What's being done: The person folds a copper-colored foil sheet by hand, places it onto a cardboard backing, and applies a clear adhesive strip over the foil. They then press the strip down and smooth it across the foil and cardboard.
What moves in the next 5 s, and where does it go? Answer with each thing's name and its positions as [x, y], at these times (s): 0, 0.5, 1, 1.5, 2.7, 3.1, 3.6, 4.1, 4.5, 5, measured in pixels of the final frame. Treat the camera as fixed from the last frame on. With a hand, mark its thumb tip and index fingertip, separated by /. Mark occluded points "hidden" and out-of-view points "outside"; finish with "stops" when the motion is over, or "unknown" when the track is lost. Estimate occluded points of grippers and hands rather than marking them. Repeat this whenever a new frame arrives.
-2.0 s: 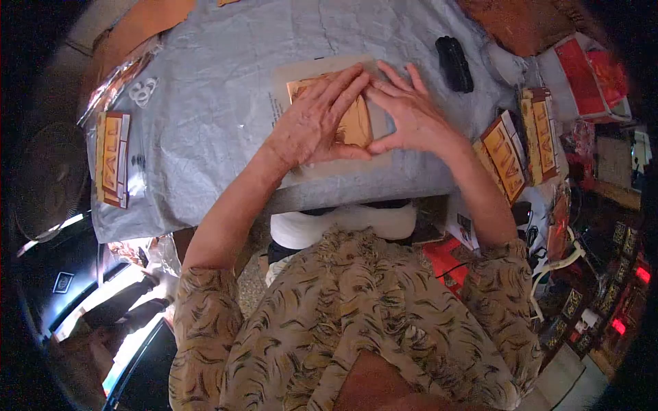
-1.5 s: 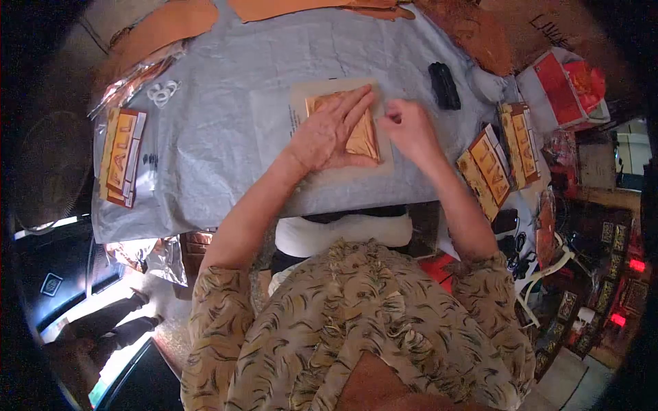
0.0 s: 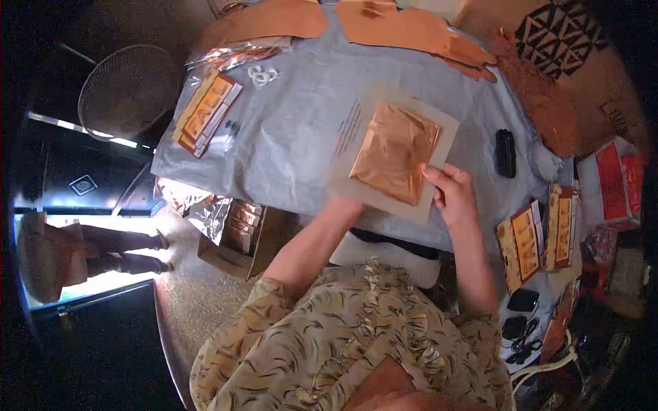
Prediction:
folded copper foil sheet: [396, 153] [388, 153] [380, 151] [424, 156] [412, 157] [411, 159] [404, 159] stops
cardboard backing: [397, 154] [390, 152] [385, 151] [425, 156] [414, 160] [414, 161] [411, 161] [410, 162] [408, 162] [404, 158]
clear plastic bag with printed text: [350, 139] [355, 141] [362, 145] [409, 150] [404, 159] [407, 160] [403, 158] stops
left hand: [350, 141]/[375, 122] [377, 146]/[398, 133] [398, 161]/[410, 155] [349, 119]/[356, 110] [367, 180]/[384, 113] [363, 183]/[382, 110] [364, 185]/[381, 108] [361, 185]/[381, 114] unknown
right hand: [424, 169]/[421, 171] [417, 171]/[415, 177] [411, 164]/[409, 172] [449, 170]/[446, 174] [440, 169]/[438, 174] [440, 170]/[437, 175] [436, 168]/[435, 174] [451, 172]/[444, 172] [448, 172]/[441, 170] [445, 175]/[449, 169]

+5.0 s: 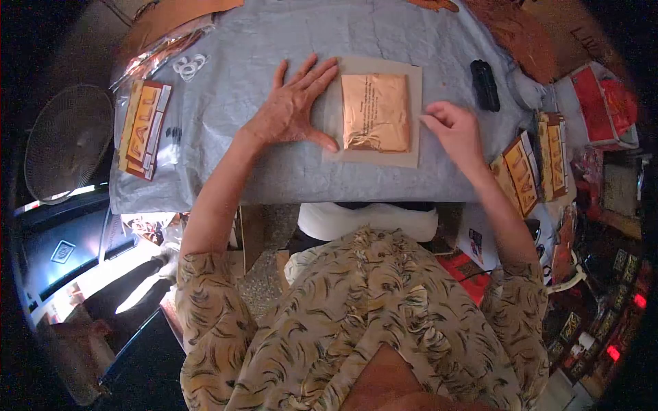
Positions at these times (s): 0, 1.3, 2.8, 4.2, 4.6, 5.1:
right hand: [423, 120]/[426, 112] [419, 120]/[416, 115] [400, 154]/[375, 125] [421, 149]/[405, 123] [429, 141]/[414, 120] [406, 111]/[404, 111]

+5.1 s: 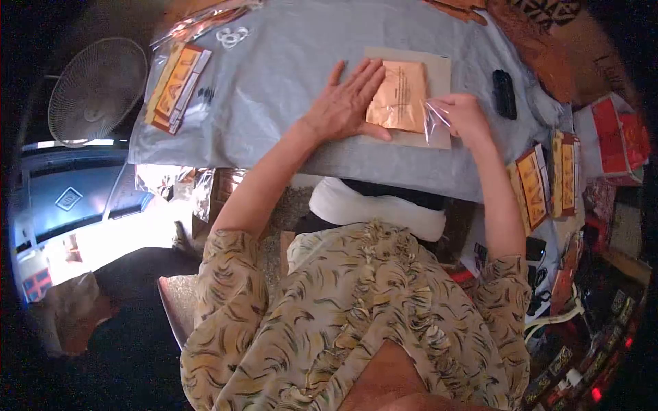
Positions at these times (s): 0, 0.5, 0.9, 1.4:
right hand: [428, 104]/[426, 105] [436, 96]/[451, 97] [428, 97]/[435, 103] [457, 107]/[462, 107]

